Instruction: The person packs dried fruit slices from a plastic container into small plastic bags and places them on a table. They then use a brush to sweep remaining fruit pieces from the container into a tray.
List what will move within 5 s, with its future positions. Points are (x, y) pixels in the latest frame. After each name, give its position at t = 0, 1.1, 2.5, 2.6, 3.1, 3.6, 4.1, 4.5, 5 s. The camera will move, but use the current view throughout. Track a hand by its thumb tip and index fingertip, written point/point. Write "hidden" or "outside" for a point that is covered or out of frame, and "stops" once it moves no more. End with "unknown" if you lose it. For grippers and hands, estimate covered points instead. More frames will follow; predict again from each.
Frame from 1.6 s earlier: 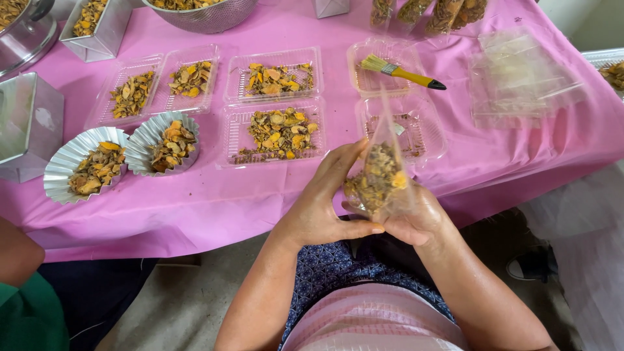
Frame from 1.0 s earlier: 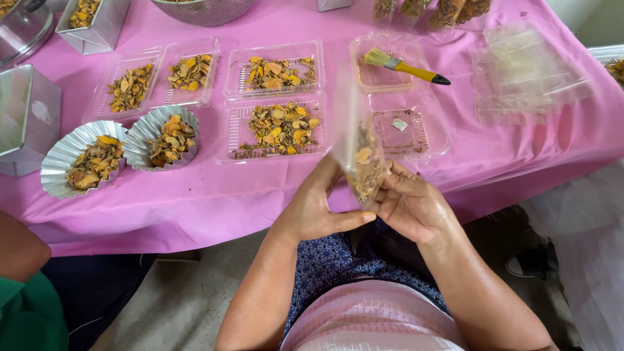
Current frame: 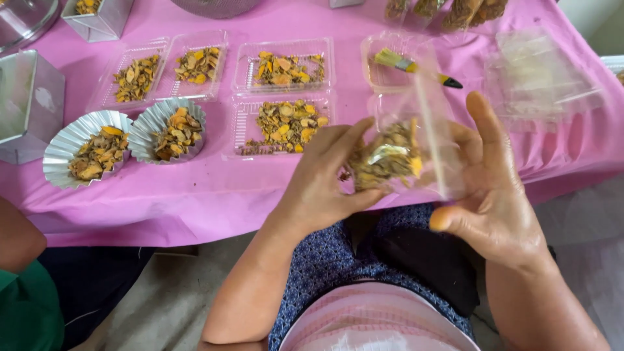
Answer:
clear zip bag of dried slices: (398, 156) (388, 82) outside outside outside outside outside stops
left hand: (386, 192)/(370, 121) (332, 124)/(331, 116) (286, 160)/(285, 146) (259, 169)/(258, 154) (173, 176)/(175, 170) (163, 182)/(156, 175) (162, 170)/(164, 159) (253, 154)/(259, 136) (289, 130)/(295, 113)
right hand: (430, 215)/(466, 98) (471, 55)/(453, 17) outside outside outside outside (414, 95)/(415, 78) (414, 92)/(410, 79) (423, 84)/(417, 70)

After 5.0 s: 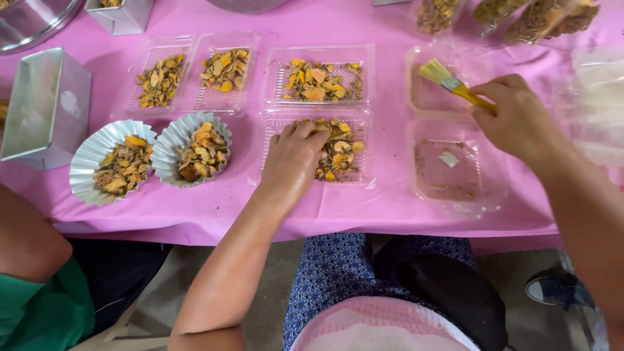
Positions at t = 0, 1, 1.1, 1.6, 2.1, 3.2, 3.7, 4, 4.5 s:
yellow-handled paintbrush: (466, 93) (449, 64) (466, 47) (473, 18) (441, 55) (464, 39) (468, 37) (442, 45) (440, 30)
small round orange dried slice: hidden (321, 113) (325, 100) (347, 69) (355, 69) (455, 152) stops
left hand: (320, 152)/(327, 133) (314, 115)/(322, 98) (320, 106)/(323, 86) (352, 69)/(349, 45) (350, 73)/(343, 38) (313, 142)/(325, 149) (339, 112)/(348, 119) (327, 86)/(334, 95) (347, 62)/(345, 37)
right hand: (477, 109)/(471, 90) (490, 55)/(469, 55) (482, 46)/(475, 36) (507, 15)/(495, 11) (454, 37)/(441, 54) (488, 16)/(483, 28) (491, 18)/(483, 30) (463, 26)/(456, 40) (456, 36)/(449, 38)

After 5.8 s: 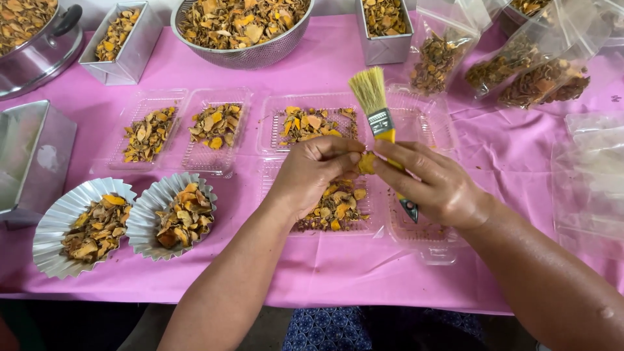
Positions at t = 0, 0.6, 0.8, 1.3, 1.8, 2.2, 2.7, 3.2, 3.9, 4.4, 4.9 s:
yellow-handled paintbrush: (386, 141) (412, 156) (425, 126) (460, 104) (452, 105) (450, 110) (410, 169) (460, 125) (473, 107) (473, 105) (457, 113)
large oval yellow dried slice: (367, 163) (333, 130) (335, 131) (417, 226) stops
small orange dried slice: hidden hidden hidden hidden hidden (333, 164) (333, 150) (340, 151) (364, 167) (402, 188) (402, 188)
left hand: (357, 156)/(364, 144) (321, 132)/(316, 110) (322, 136)/(317, 112) (387, 206)/(441, 193) (322, 201)/(329, 211) (332, 167)/(337, 161) (329, 152)/(318, 125) (336, 153)/(320, 105) (362, 168)/(367, 159) (374, 193)/(388, 193) (338, 187)/(348, 183)
right hand: (396, 181)/(372, 166) (420, 175)/(407, 175) (425, 136)/(413, 131) (446, 103)/(446, 101) (447, 108)/(441, 106) (445, 109)/(440, 106) (404, 159)/(400, 167) (484, 109)/(467, 113) (483, 90)/(484, 103) (486, 85)/(477, 99) (466, 96)/(455, 108)

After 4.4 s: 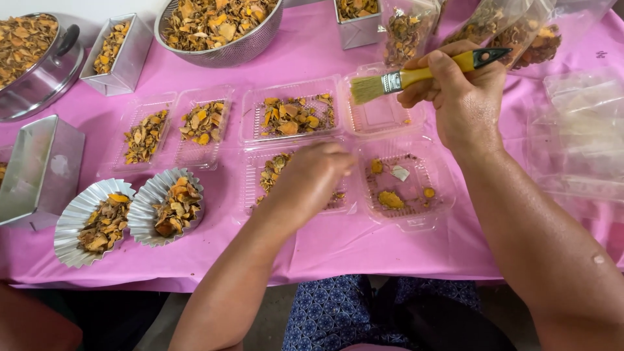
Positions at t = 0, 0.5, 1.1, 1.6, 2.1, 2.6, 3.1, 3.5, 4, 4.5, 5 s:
yellow-handled paintbrush: (424, 75) (411, 85) (386, 109) (381, 113) (395, 105) (418, 83) (412, 88) (411, 89) (396, 102) (363, 139) (391, 99)
pale yellow dried slice: hidden hidden (310, 153) (313, 136) (326, 141) (368, 170) (386, 189) stops
thin orange dried slice: hidden hidden hidden hidden hidden hidden hidden hidden hidden (304, 145) (316, 138)
left hand: (346, 171)/(359, 169) (319, 169)/(328, 165) (309, 152)/(313, 154) (309, 142)/(314, 138) (316, 147)/(324, 140) (356, 171)/(370, 170) (311, 168)/(321, 159) (304, 169)/(312, 171) (296, 160)/(293, 172) (289, 149)/(300, 159) (307, 139)/(310, 132)
right hand: (433, 55)/(427, 69) (416, 67)/(409, 80) (390, 92)/(383, 103) (390, 108)/(377, 104) (400, 84)/(397, 101) (424, 64)/(424, 78) (416, 69)/(415, 83) (415, 71)/(414, 83) (394, 89)/(390, 97) (366, 147)/(354, 149) (407, 87)/(397, 93)

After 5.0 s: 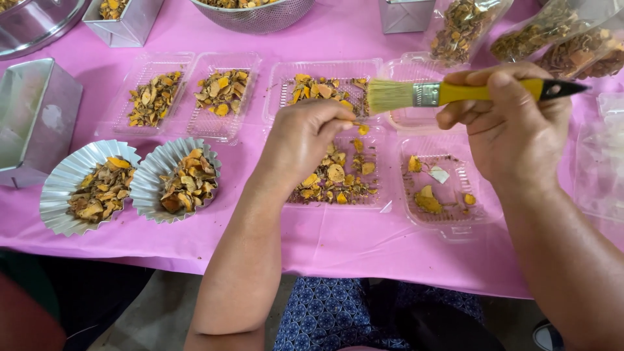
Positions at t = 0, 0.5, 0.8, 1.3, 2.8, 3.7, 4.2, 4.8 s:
yellow-handled paintbrush: (468, 93) (449, 115) (481, 84) (477, 88) (457, 105) (485, 79) (469, 89) (415, 153)
thin orange dried slice: (361, 127) (369, 128) (406, 161) (441, 195) stops
small yellow dried slice: hidden hidden hidden hidden (367, 120) (424, 200) stops
left hand: (351, 127)/(356, 120) (361, 126)/(363, 121) (401, 161)/(404, 158) (374, 168)/(373, 168) (355, 125)/(364, 117) (318, 169)/(330, 174) (291, 160)/(317, 162) (334, 150)/(336, 145)
right hand: (490, 82)/(479, 87) (458, 95)/(456, 109) (491, 67)/(490, 79) (483, 71)/(477, 82) (471, 86)/(462, 102) (495, 60)/(488, 74) (473, 73)/(468, 86) (420, 151)/(404, 150)

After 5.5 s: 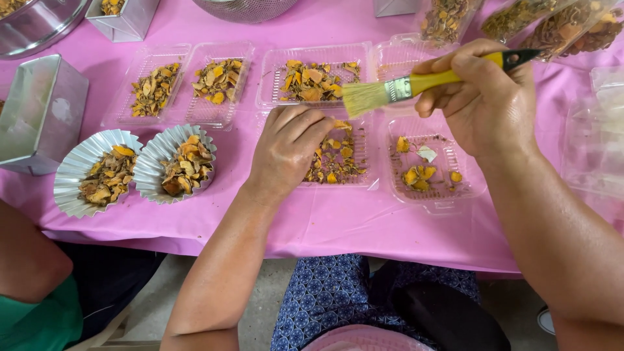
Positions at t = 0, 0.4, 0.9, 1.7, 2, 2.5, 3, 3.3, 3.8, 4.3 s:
yellow-handled paintbrush: (436, 81) (424, 91) (459, 62) (457, 64) (432, 86) (394, 123) (382, 120) (388, 111) (400, 119) (388, 135)
broad round orange dried slice: (340, 125) (341, 130) (386, 132) (447, 162) (447, 162) hidden hidden hidden hidden hidden
brownish yellow dried slice: hidden hidden hidden hidden (318, 121) (323, 125) (356, 130) (365, 124) (344, 120) (324, 118)
left hand: (326, 122)/(331, 124) (336, 132)/(336, 129) (375, 137)/(386, 130) (309, 147)/(319, 147) (302, 125)/(306, 134) (325, 137)/(322, 88) (341, 142)/(359, 105) (360, 143)/(357, 103) (335, 123)/(340, 126) (317, 121)/(324, 126)
right hand: (454, 63)/(448, 76) (439, 68)/(436, 84) (468, 45)/(468, 51) (464, 50)/(453, 59) (441, 74)/(427, 78) (392, 120)/(383, 123) (369, 137)/(364, 126) (390, 133)/(373, 122) (390, 129)/(385, 123) (383, 136)/(371, 132)

